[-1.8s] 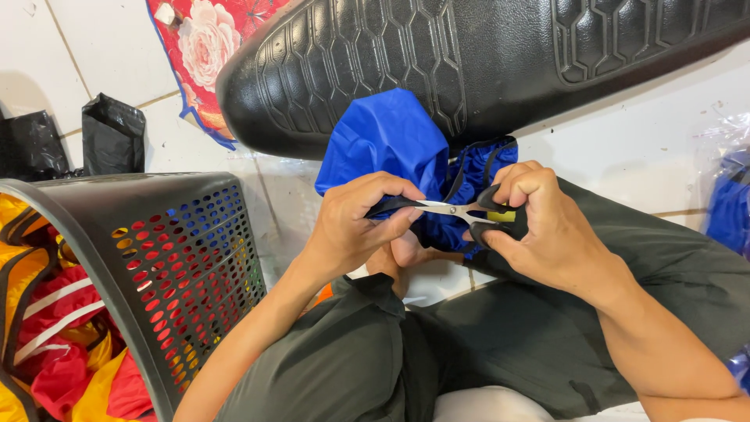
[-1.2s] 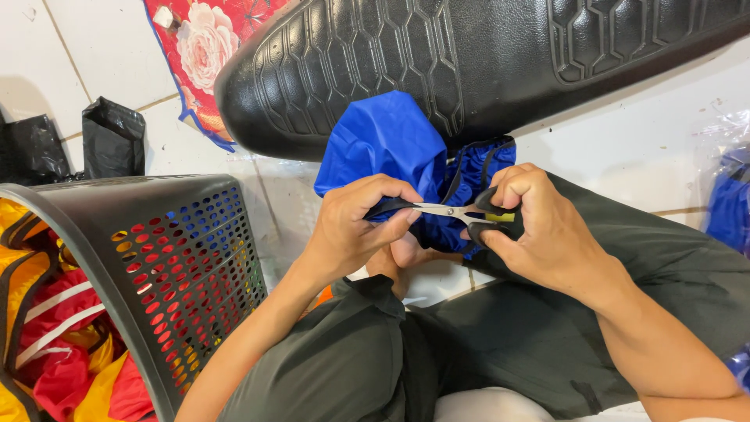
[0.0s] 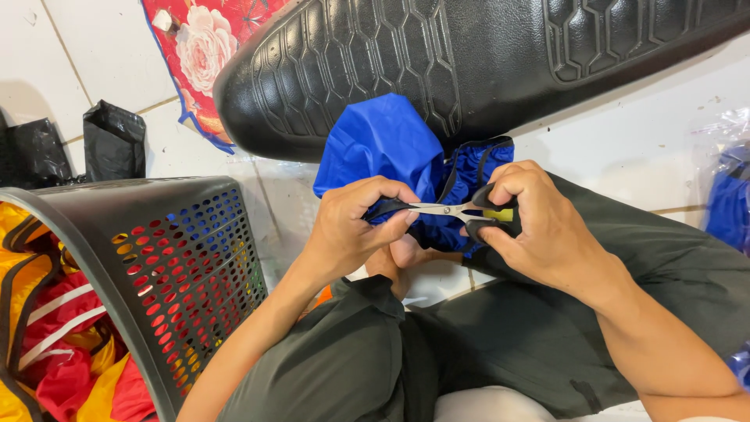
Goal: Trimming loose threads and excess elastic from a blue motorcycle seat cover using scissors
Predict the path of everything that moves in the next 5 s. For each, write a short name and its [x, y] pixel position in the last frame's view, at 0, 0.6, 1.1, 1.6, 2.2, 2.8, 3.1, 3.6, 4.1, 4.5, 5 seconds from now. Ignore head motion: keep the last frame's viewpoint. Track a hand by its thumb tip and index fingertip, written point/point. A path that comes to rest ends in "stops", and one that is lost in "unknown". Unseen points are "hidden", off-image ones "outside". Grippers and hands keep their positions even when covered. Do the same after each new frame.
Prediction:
black-handled scissors: [466, 212] [465, 212] [463, 209] [476, 188] [609, 42] [612, 28] [612, 24] [621, 25] stops
left hand: [410, 220]/[410, 205] [410, 222]/[409, 208] [409, 223]/[408, 209] [406, 218]/[405, 202] [390, 201]/[395, 190] [387, 207]/[383, 182] [381, 201]/[375, 178] [363, 173]/[367, 155] [385, 185]/[393, 167] [394, 198]/[404, 191] [390, 203]/[405, 204]
right hand: [489, 230]/[502, 196] [489, 229]/[498, 198] [488, 222]/[495, 201] [494, 204]/[511, 182] [599, 54]/[618, 49] [614, 57]/[627, 38] [621, 49]/[628, 30] [473, 218]/[474, 217] [478, 148]/[458, 147] [471, 183]/[476, 187] [489, 175]/[497, 186]

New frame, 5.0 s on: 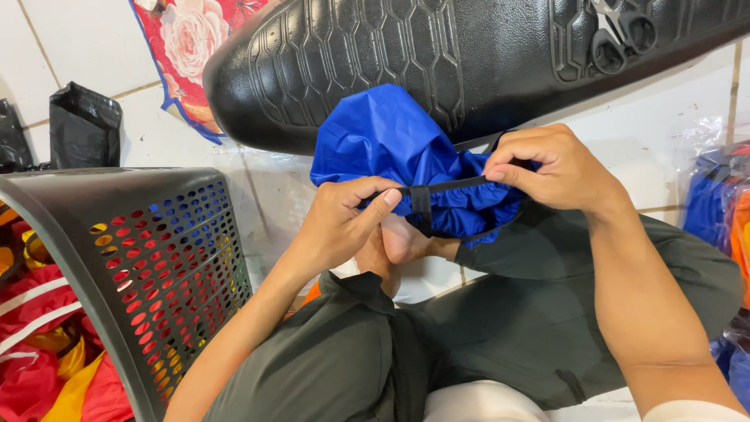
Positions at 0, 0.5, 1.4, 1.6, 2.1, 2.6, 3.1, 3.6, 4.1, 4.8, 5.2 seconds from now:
blue seat cover with black elastic trim: [407, 158] [417, 165] [444, 157] [448, 159] [474, 142] [445, 122] [416, 115] [413, 114] [420, 123] [450, 110] [470, 93]
left hand: [387, 196]/[401, 198] [420, 232]/[424, 201] [379, 190]/[382, 193] [364, 181]/[366, 192] [317, 172]/[295, 164] [231, 174]/[196, 171] [283, 128]/[266, 101] [430, 203]/[431, 173] [413, 192]/[417, 185] [350, 162]/[357, 147] [345, 162]/[350, 146]
right hand: [485, 171]/[492, 182] [468, 191]/[474, 205] [572, 95]/[554, 83] [603, 96]/[593, 70] [624, 91]/[678, 83] [608, 76]/[645, 62] [533, 139]/[531, 124] [529, 131]/[526, 139] [528, 131]/[532, 135] [584, 152]/[578, 118] [638, 86]/[641, 73]

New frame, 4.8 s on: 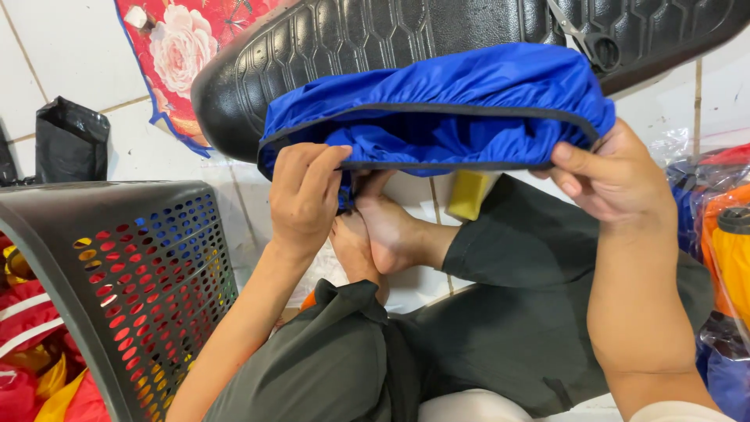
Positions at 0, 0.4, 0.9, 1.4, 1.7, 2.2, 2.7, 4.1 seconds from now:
blue seat cover with black elastic trim: [434, 115] [453, 99] [457, 116] [452, 123] [451, 125] [450, 122] [423, 123] [422, 131]
left hand: [338, 164]/[345, 149] [334, 164]/[338, 148] [367, 185]/[375, 175] [370, 191]/[374, 199] [366, 198]/[375, 204] [370, 201]/[374, 207] [361, 177]/[373, 196] [412, 238]/[419, 245]
right hand: [560, 155]/[553, 124] [607, 94]/[609, 82] [592, 105]/[593, 85] [566, 117]/[568, 97] [565, 119]/[567, 98] [631, 97]/[591, 83] [455, 180]/[473, 165] [429, 206]/[463, 225]

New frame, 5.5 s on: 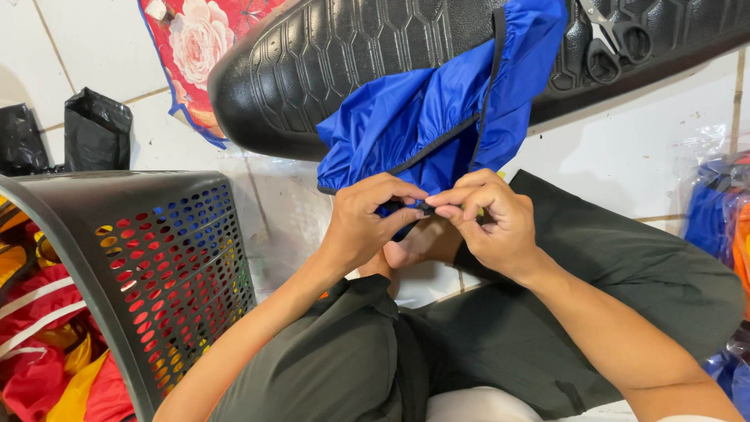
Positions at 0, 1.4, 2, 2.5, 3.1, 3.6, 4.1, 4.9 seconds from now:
black-handled scissors: [609, 33] [614, 43] [460, 193] [457, 208] [453, 213] [458, 206] stops
left hand: [426, 214]/[424, 196] [408, 221]/[417, 208] [394, 203]/[402, 189] [395, 201]/[401, 192] [397, 204]/[404, 195] [398, 207]/[406, 195] [395, 215]/[408, 202] [399, 218]/[411, 207]
right hand: [439, 204]/[467, 220] [624, 73]/[640, 45] [491, 233]/[492, 181] [473, 230]/[482, 189] [473, 229]/[474, 197] [474, 216]/[479, 191] [481, 211]/[480, 191] [483, 205]/[482, 192]

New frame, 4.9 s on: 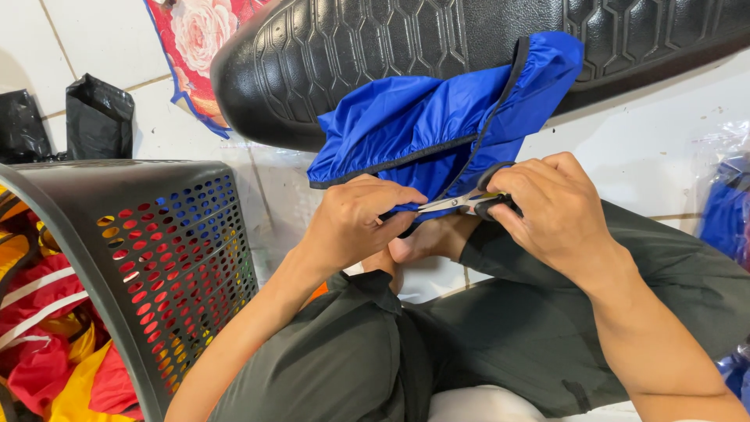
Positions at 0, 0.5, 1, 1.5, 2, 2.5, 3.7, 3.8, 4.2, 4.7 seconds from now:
black-handled scissors: [472, 202] [486, 189] [468, 190] stops
left hand: [407, 214]/[420, 202] [409, 210]/[418, 197] [415, 202]/[413, 183] [417, 204]/[420, 180] [416, 202]/[422, 180] [412, 197]/[403, 174] [414, 209]/[413, 178] stops
right hand: [494, 201]/[493, 188] [504, 200]/[529, 175] [485, 200]/[504, 179] [471, 195]/[493, 183] [478, 183]/[492, 182] [481, 191]/[494, 173] [475, 186]/[480, 172] [475, 186]/[480, 171] [477, 181]/[479, 174] [480, 185]/[483, 176]

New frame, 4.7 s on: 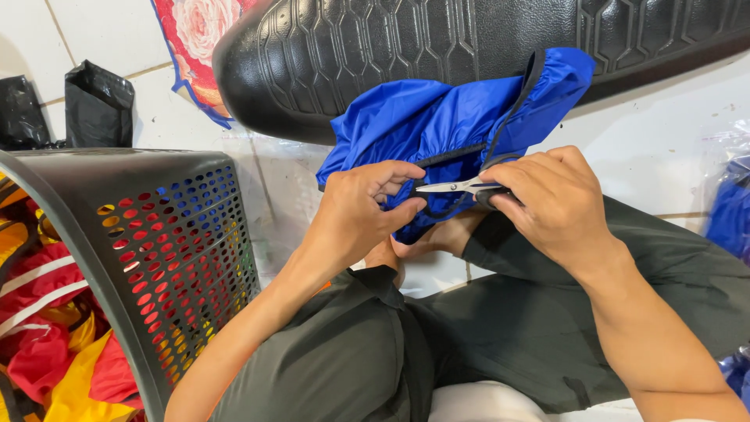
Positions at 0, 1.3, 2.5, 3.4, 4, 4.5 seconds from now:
blue seat cover with black elastic trim: [454, 131] [454, 131] [448, 137] [446, 144] [449, 150] [437, 152]
black-handled scissors: [471, 186] [471, 186] [609, 75] [708, 6] outside outside
left hand: [414, 206]/[416, 176] [412, 209]/[417, 172] [414, 193]/[415, 180] [385, 198]/[405, 179] [368, 172]/[376, 150] [294, 131]/[296, 105]
right hand: [484, 183]/[487, 174] [481, 172]/[478, 178] [602, 96]/[637, 70] [686, 30]/[713, 23] [570, 81]/[619, 28] [626, 128]/[621, 107]

